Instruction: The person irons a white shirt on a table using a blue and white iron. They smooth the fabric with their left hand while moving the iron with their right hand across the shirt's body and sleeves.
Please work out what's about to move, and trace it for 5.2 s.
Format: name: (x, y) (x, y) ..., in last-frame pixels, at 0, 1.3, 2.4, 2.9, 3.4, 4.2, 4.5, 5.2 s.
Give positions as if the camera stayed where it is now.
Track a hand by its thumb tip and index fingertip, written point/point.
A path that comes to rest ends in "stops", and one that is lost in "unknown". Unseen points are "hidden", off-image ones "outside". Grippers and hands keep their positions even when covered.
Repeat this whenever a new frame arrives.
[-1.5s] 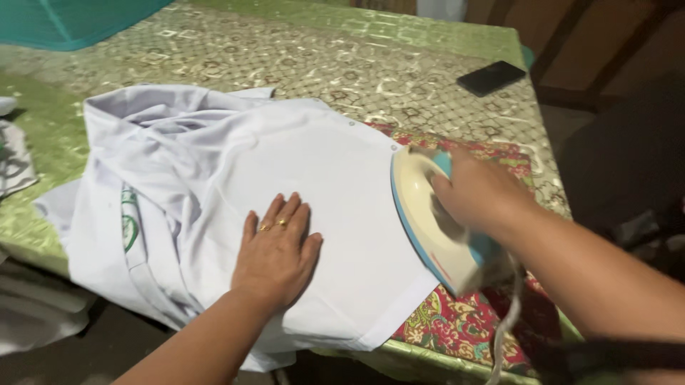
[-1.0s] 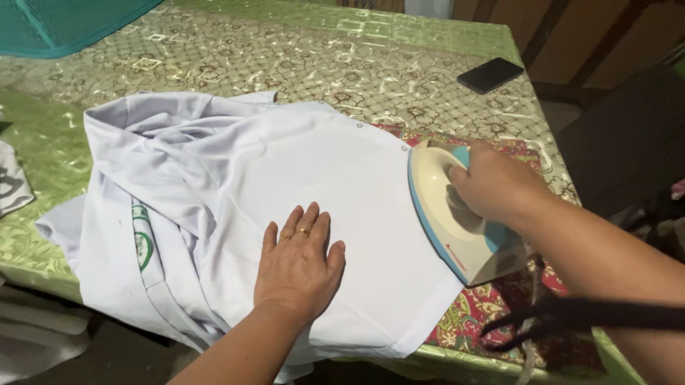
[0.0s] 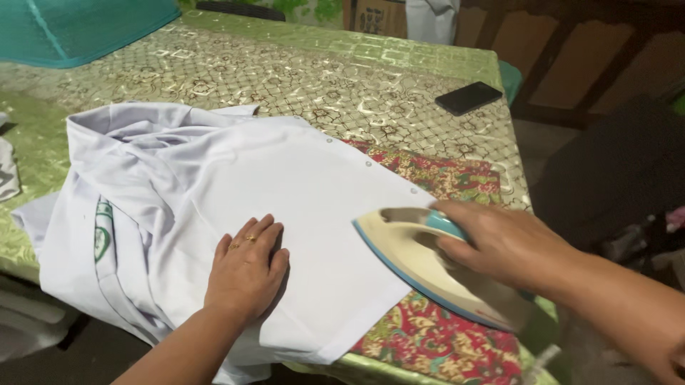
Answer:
blue and cream clothes iron: (441, 262) (563, 221) (442, 220) (341, 199) (422, 193) (536, 164) (559, 161) (485, 165)
white button-up shirt: (230, 235) (262, 229) (267, 239) (269, 232) (272, 217) (288, 213) (307, 215) (311, 233)
left hand: (282, 253)/(278, 224) (468, 213)/(454, 214) (286, 237)/(299, 221) (235, 243)/(222, 233) (325, 197)/(323, 200) (453, 225)/(450, 218) (496, 214)/(492, 207) (308, 220)/(313, 213)
right hand: (439, 246)/(432, 210) (579, 187)/(578, 166) (428, 187)/(428, 160) (318, 166)/(334, 157) (412, 161)/(423, 156) (528, 157)/(527, 112) (566, 157)/(560, 112) (484, 143)/(477, 116)

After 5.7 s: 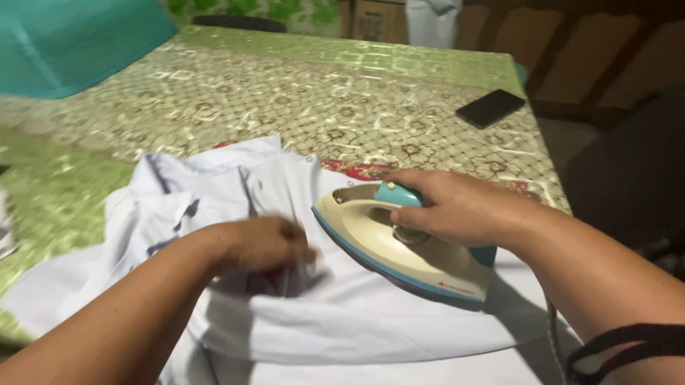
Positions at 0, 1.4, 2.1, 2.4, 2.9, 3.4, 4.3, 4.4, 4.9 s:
blue and cream clothes iron: (407, 241) (303, 211) (244, 231) (232, 201) (273, 207) (303, 200) (266, 187) (250, 181) (282, 186)
white button-up shirt: (294, 283) (265, 258) (250, 261) (260, 268) (240, 257) (233, 252) (262, 248) (249, 250) (218, 255)
left hand: (312, 260)/(301, 262) (188, 180)/(184, 162) (188, 185)/(175, 161) (184, 169)/(183, 147) (169, 206)/(190, 199) (139, 195)/(160, 195) (183, 139)/(183, 135) (188, 144)/(185, 135) (205, 250)/(232, 243)
right hand: (389, 220)/(388, 182) (304, 195)/(333, 191) (255, 224)/(280, 204) (232, 192)/(258, 179) (282, 206)/(299, 187) (298, 191)/(321, 175) (266, 174)/(299, 160) (246, 160)/(282, 141) (275, 157)/(311, 148)

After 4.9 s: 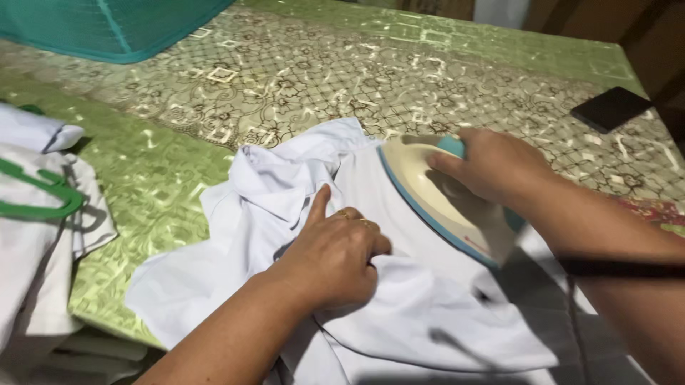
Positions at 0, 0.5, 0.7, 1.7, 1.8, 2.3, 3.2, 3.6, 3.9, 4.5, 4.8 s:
blue and cream clothes iron: (449, 200) (483, 248) (453, 219) (573, 275) (598, 251) (678, 170) (667, 190) stops
white button-up shirt: (369, 273) (434, 310) (455, 315) (518, 340) (517, 336) (509, 331) (494, 323) (495, 323) (496, 317) (467, 295) (434, 293)
left hand: (359, 267)/(380, 259) (376, 284)/(390, 262) (423, 295)/(435, 282) (492, 342)/(485, 336) (506, 322)/(490, 309) (516, 304)/(492, 286) (484, 300)/(458, 270) (421, 291)/(390, 282) (477, 243)/(455, 208) (545, 231)/(544, 232) (401, 231)/(378, 205)
right hand: (429, 162)/(460, 153) (479, 247)/(482, 220) (446, 211)/(456, 188) (591, 275)/(569, 258) (640, 231)/(608, 223) outside/(676, 204) (629, 259)/(635, 259) outside/(665, 255) outside (642, 228)/(621, 225) (571, 226)/(580, 193)

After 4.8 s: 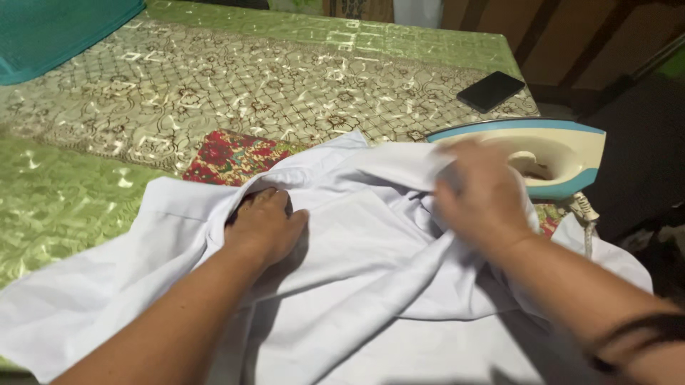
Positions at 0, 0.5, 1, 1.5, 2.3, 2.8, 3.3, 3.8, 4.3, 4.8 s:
white button-up shirt: (332, 267) (324, 259) (352, 273) (364, 290) (365, 295) (372, 302) (363, 291) (347, 272) (361, 273) (361, 273)
left hand: (302, 214)/(284, 193) (267, 239)/(267, 205) (235, 331)/(245, 321) (252, 348)/(259, 339) (299, 360)/(310, 348) outside/(339, 382) (314, 236)/(288, 198) (305, 237)/(306, 200) (408, 249)/(406, 213) (423, 240)/(414, 208)
right hand: (437, 187)/(443, 157) (374, 219)/(378, 189) (468, 354)/(465, 333) (509, 383)/(513, 368) outside/(654, 376) (531, 318)/(503, 290) (357, 210)/(365, 198) (318, 239)/(333, 200) (535, 187)/(527, 176) (557, 186)/(558, 167)

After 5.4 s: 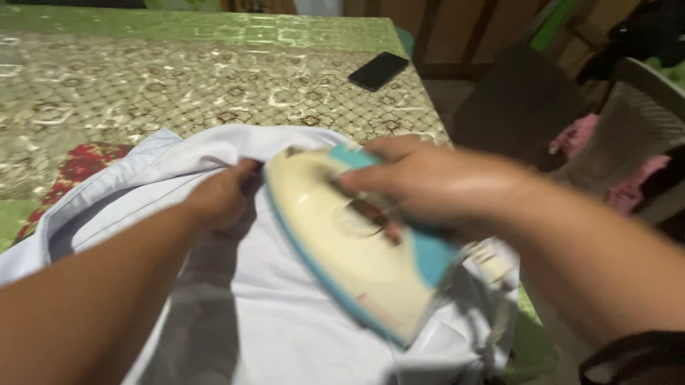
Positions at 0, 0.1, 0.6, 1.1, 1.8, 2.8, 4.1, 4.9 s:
blue and cream clothes iron: (353, 235) (325, 252) (270, 215) (279, 207) (277, 196) (277, 196) (308, 199) (275, 237)
white button-up shirt: (262, 267) (266, 264) (266, 266) (261, 264) (218, 284) (246, 314) (288, 277) (263, 280)
left hand: (256, 172)/(265, 168) (242, 168)/(248, 145) (141, 163)/(173, 119) (147, 156)/(165, 141) (124, 321)/(129, 293) outside/(217, 384) (116, 163)/(118, 156) (90, 183)/(78, 173)
right hand: (340, 178)/(363, 173) (300, 195)/(313, 205) (185, 158)/(222, 173) (176, 146)/(216, 159) (278, 237)/(284, 237) (368, 299)/(382, 295) (190, 150)/(227, 144) (138, 203)/(180, 188)

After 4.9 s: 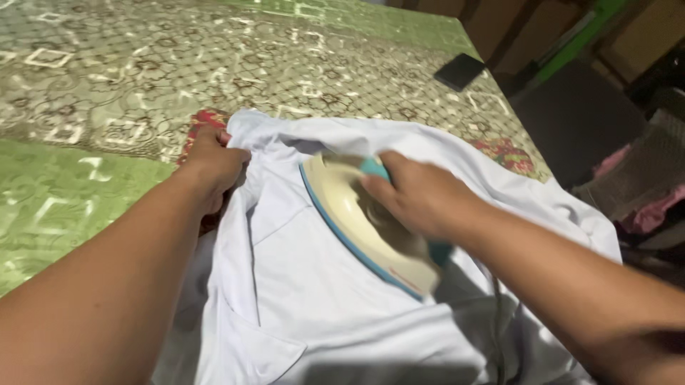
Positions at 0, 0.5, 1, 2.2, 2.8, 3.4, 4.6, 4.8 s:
blue and cream clothes iron: (369, 222) (371, 213) (429, 241) (387, 211) (428, 202) (364, 202) (398, 192) (406, 215)
white button-up shirt: (380, 262) (387, 259) (395, 254) (358, 261) (370, 251) (366, 241) (377, 251) (361, 249)
left hand: (250, 154)/(233, 141) (236, 150)/(238, 139) (320, 145)/(332, 115) (223, 212)/(214, 190) (227, 175)/(214, 163) (224, 165)/(211, 153) (310, 142)/(327, 96) (270, 153)/(274, 115)
right hand: (367, 180)/(380, 169) (356, 168)/(376, 155) (427, 187)/(447, 189) (347, 187)/(361, 177) (395, 156)/(418, 159) (319, 163)/(344, 159) (378, 135)/(408, 147) (378, 162)/(407, 167)

